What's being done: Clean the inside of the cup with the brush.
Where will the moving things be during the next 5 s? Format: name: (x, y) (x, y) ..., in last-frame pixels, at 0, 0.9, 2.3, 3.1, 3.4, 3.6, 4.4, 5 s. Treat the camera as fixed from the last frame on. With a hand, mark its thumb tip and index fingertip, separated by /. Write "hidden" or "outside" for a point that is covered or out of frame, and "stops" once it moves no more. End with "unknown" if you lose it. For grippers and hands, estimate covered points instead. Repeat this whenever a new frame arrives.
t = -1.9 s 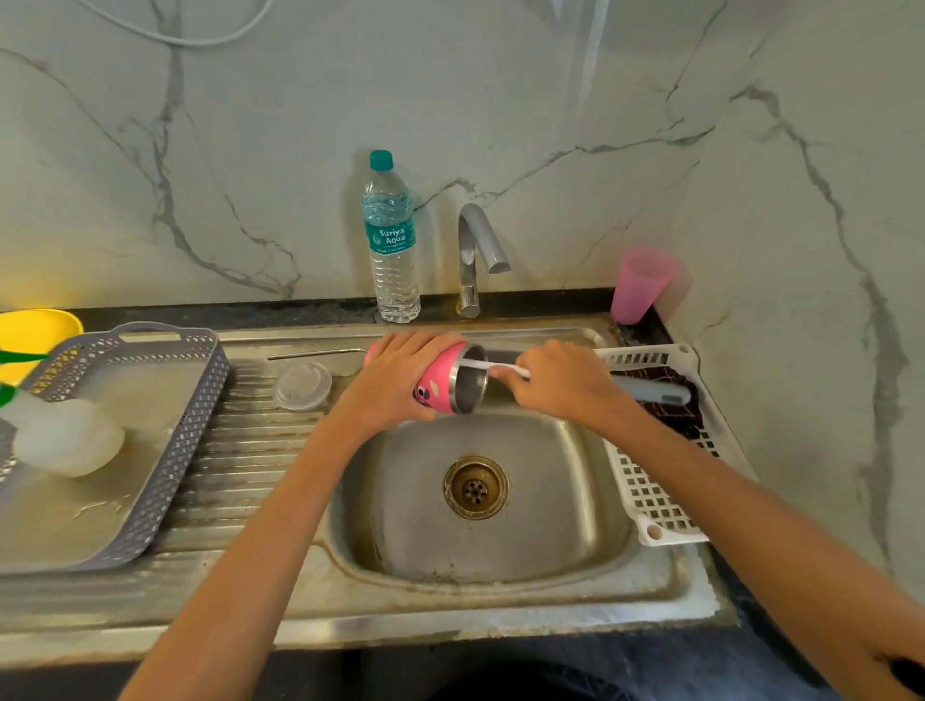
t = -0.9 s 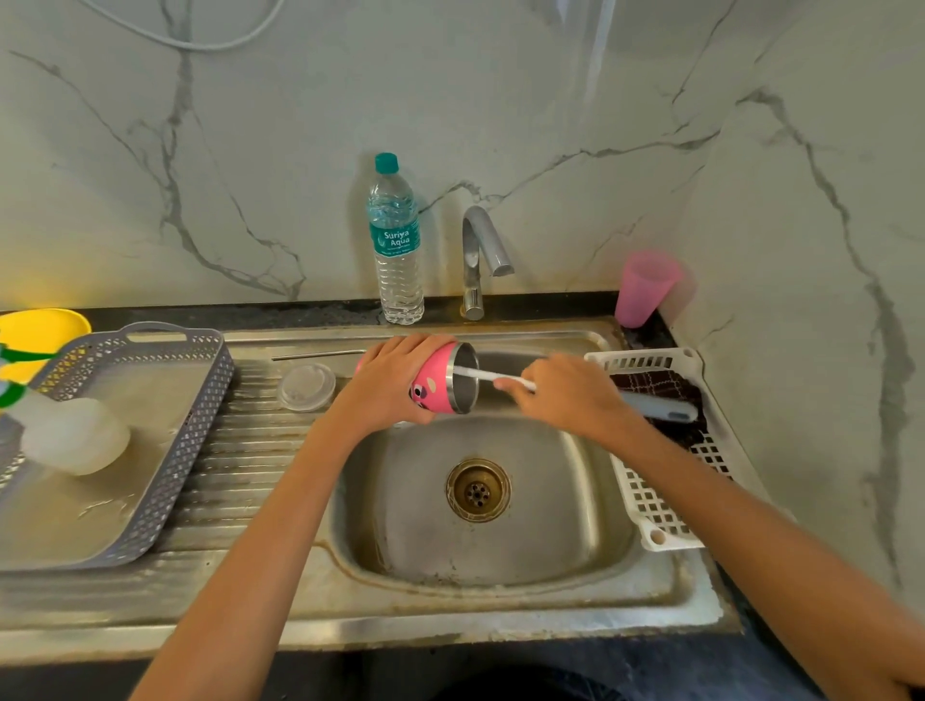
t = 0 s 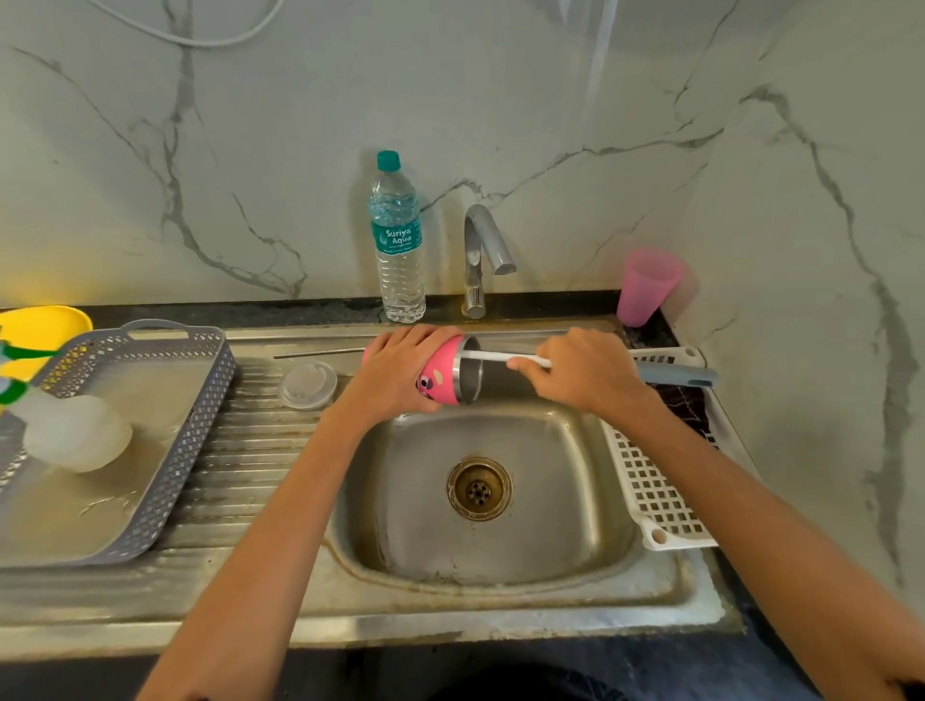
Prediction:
pink steel cup: (431, 367) (424, 371) (422, 370) (437, 382) (425, 372) (436, 376) (428, 386) (425, 381)
white and grey bottle brush: (558, 364) (559, 373) (554, 389) (560, 386) (553, 410) (558, 394) (550, 387) (549, 415)
left hand: (443, 406)/(456, 329) (438, 410)/(448, 332) (438, 409)/(441, 332) (449, 423)/(457, 343) (440, 414)/(444, 336) (449, 420)/(456, 336) (437, 426)/(453, 348) (435, 423)/(450, 341)
right hand: (510, 357)/(558, 379) (508, 365)/(555, 391) (505, 377)/(546, 403) (512, 375)/(553, 400) (498, 392)/(538, 416) (511, 382)/(552, 408) (498, 378)/(541, 400) (502, 400)/(543, 428)

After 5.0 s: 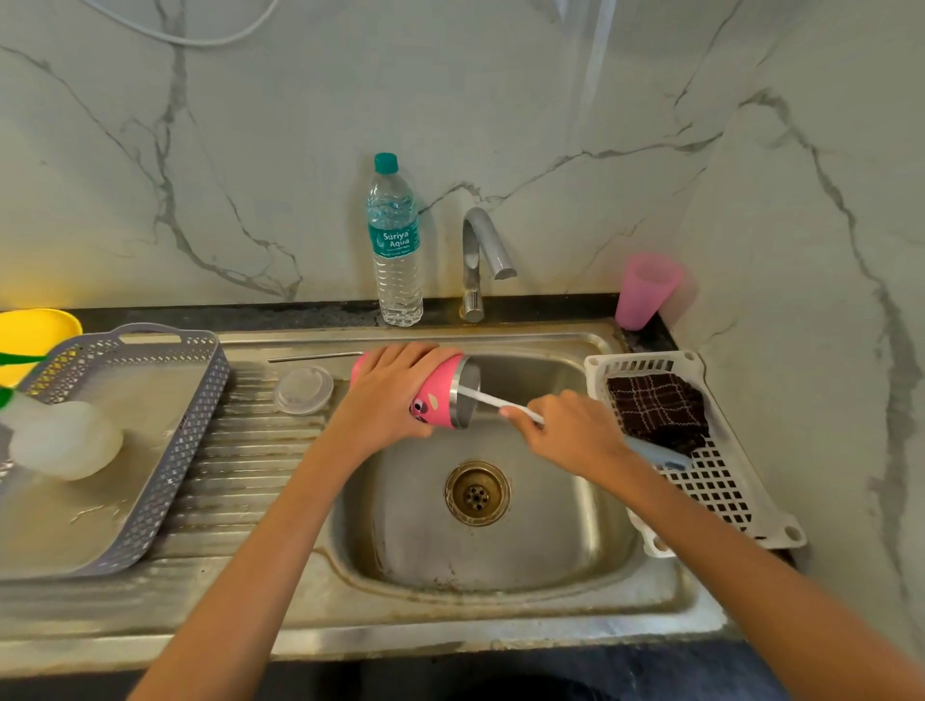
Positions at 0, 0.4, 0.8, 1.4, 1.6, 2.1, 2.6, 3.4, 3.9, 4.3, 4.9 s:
pink steel cup: (423, 386) (424, 384) (424, 377) (426, 394) (427, 389) (428, 388) (428, 382) (419, 383) (421, 400) (406, 397) (414, 400)
white and grey bottle brush: (549, 421) (555, 401) (559, 396) (565, 412) (543, 440) (546, 433) (544, 434) (553, 416) (547, 404) (560, 397) (552, 414)
left hand: (434, 429)/(449, 346) (436, 426)/(448, 342) (437, 420)/(449, 338) (439, 432)/(452, 352) (436, 430)/(452, 350) (439, 427)/(454, 347) (440, 424)/(453, 343) (431, 423)/(443, 347) (431, 441)/(448, 364) (417, 438)/(432, 360) (424, 439)/(437, 363)
right hand: (502, 405)/(544, 433) (506, 387)/(549, 415) (502, 383)/(546, 411) (515, 398)/(556, 426) (494, 424)/(531, 447) (499, 417)/(539, 445) (497, 418)/(535, 445) (502, 404)/(538, 425) (492, 391)/(533, 415) (500, 384)/(544, 409) (490, 396)/(535, 424)

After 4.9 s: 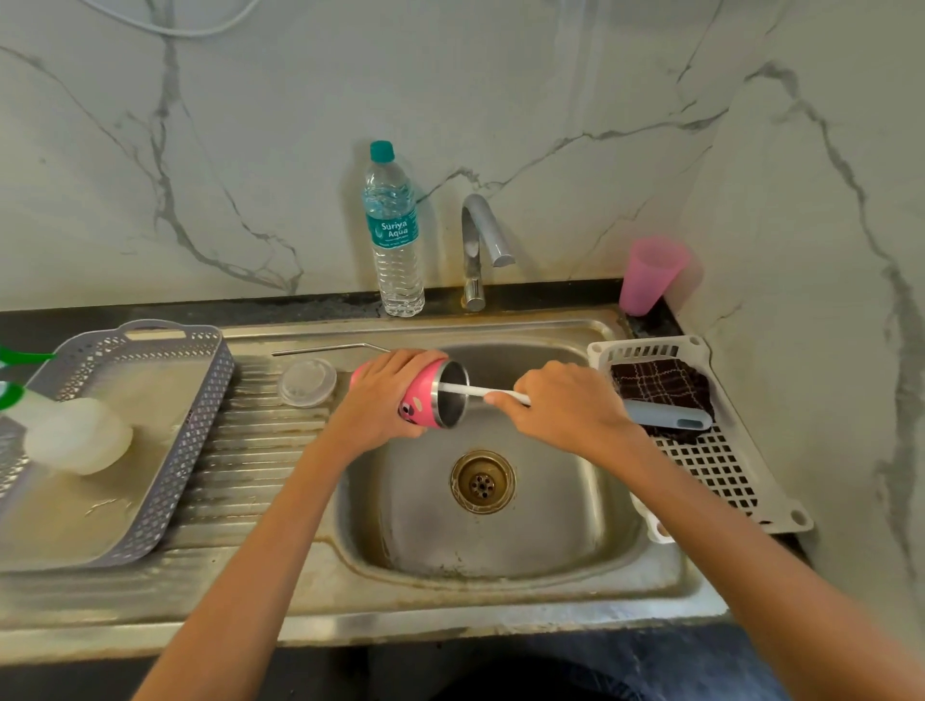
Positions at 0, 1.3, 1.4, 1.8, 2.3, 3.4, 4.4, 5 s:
pink steel cup: (415, 390) (416, 390) (393, 385) (391, 388) (427, 399) (408, 392) (402, 392) (393, 392)
white and grey bottle brush: (552, 402) (538, 419) (562, 419) (559, 416) (554, 393) (554, 397) (547, 430) (562, 441)
left hand: (426, 429)/(436, 353) (427, 427)/(441, 355) (406, 425)/(416, 349) (405, 432)/(410, 353) (438, 439)/(451, 361) (420, 431)/(436, 354) (414, 432)/(430, 356) (405, 432)/(419, 353)
right hand: (489, 386)/(535, 412) (478, 409)/(525, 429) (500, 409)/(553, 431) (499, 405)/(552, 427) (498, 383)/(545, 405) (486, 388)/(536, 413) (482, 418)/(537, 445) (501, 421)/(551, 451)

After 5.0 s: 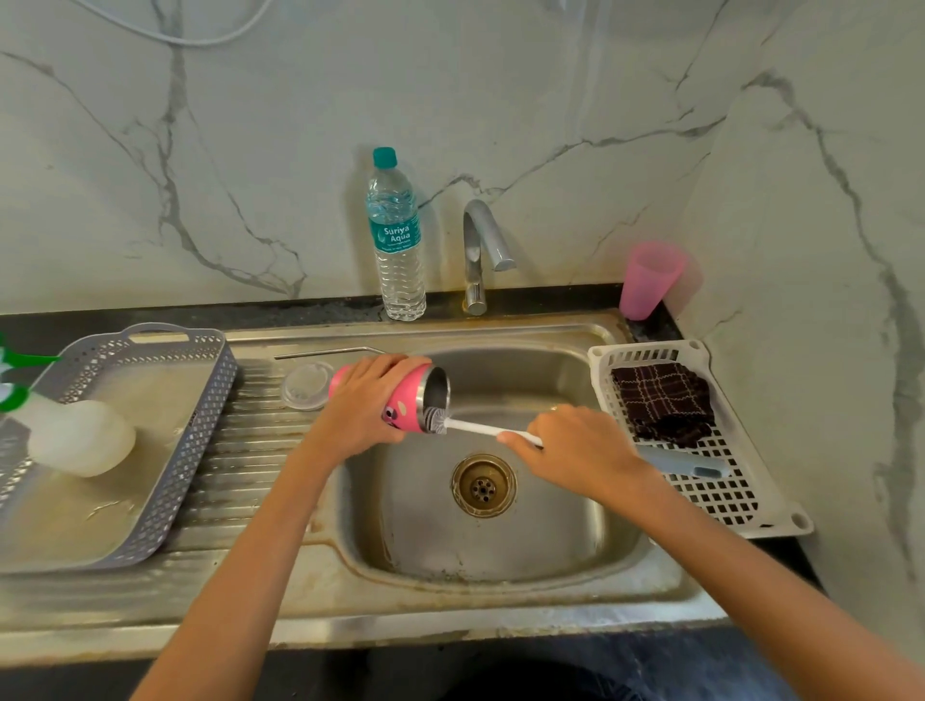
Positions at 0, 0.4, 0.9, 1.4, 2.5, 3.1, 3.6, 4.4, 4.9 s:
pink steel cup: (396, 395) (409, 395) (430, 403) (429, 406) (404, 395) (417, 394) (414, 399) (417, 420) (410, 425)
white and grey bottle brush: (564, 444) (571, 428) (576, 411) (573, 406) (562, 429) (562, 437) (563, 443) (556, 423) (572, 411)
left hand: (407, 434)/(422, 356) (422, 437)/(434, 356) (447, 447)/(455, 365) (443, 448)/(456, 370) (417, 436)/(428, 356) (428, 433)/(442, 358) (425, 439)/(435, 363) (432, 461)/(435, 381) (427, 468)/(429, 388)
right hand: (503, 424)/(553, 453) (512, 410)/(560, 436) (510, 395)/(556, 419) (498, 391)/(554, 416) (484, 413)/(543, 441) (488, 419)/(544, 449) (493, 424)/(546, 452) (486, 409)/(538, 434) (496, 401)/(556, 424)

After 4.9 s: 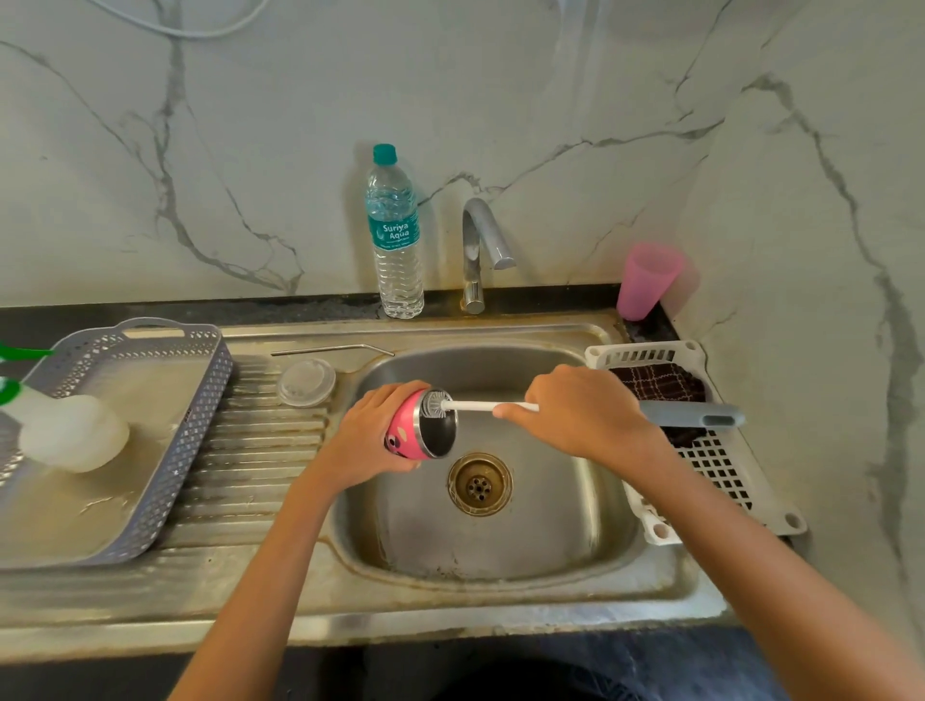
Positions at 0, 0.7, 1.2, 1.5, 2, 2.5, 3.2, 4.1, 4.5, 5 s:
pink steel cup: (408, 422) (422, 417) (433, 405) (425, 409) (446, 432) (424, 408) (416, 395) (400, 397) (398, 398) (396, 374)
white and grey bottle brush: (569, 409) (574, 427) (552, 437) (556, 444) (568, 413) (552, 429) (557, 413) (560, 400) (561, 383) (553, 398)
left hand: (424, 465)/(426, 386) (436, 460)/(442, 382) (444, 446)/(451, 367) (436, 452)/(443, 373) (457, 470)/(474, 394) (434, 449)/(451, 370) (424, 437)/(444, 358) (414, 442)/(428, 364) (410, 441)/(425, 362) (410, 417)/(415, 337)
right hand: (494, 399)/(553, 422) (494, 415)/(552, 440) (471, 422)/(529, 448) (476, 431)/(535, 456) (491, 407)/(544, 425) (488, 417)/(538, 439) (497, 402)/(541, 425) (497, 393)/(545, 413) (501, 381)/(549, 401) (499, 390)/(546, 413)

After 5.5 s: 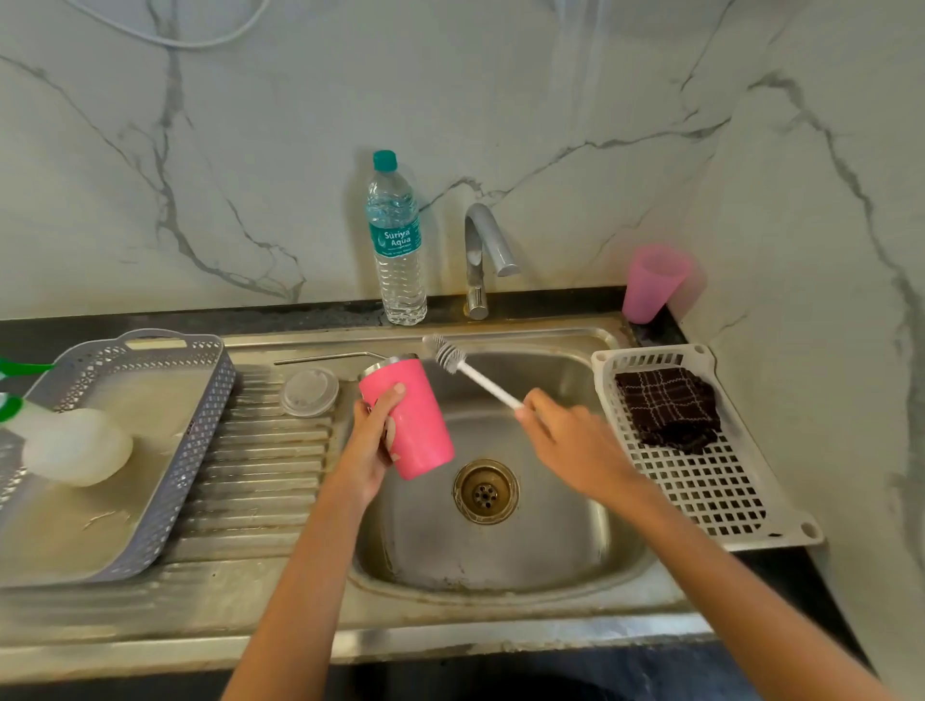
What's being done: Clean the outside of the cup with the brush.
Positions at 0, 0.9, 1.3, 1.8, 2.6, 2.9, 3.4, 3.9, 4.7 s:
pink steel cup: (408, 418) (414, 389) (423, 392) (438, 400) (442, 388) (403, 368) (424, 365) (450, 370) (442, 380)
white and grey bottle brush: (526, 412) (509, 438) (517, 435) (524, 422) (521, 406) (521, 441) (518, 413) (525, 392) (516, 394)
left hand: (408, 386)/(392, 391) (383, 347)/(416, 358) (395, 349)/(426, 363) (410, 351)/(430, 371) (428, 334)/(426, 361) (384, 317)/(398, 346) (394, 319)/(425, 335) (422, 325)/(450, 340) (415, 333)/(449, 350)
right hand: (520, 407)/(529, 423) (504, 434)/(519, 470) (512, 428)/(527, 466) (516, 416)/(535, 453) (511, 398)/(527, 434) (510, 434)/(528, 471) (511, 408)/(528, 448) (515, 384)/(523, 419) (504, 386)/(511, 425)

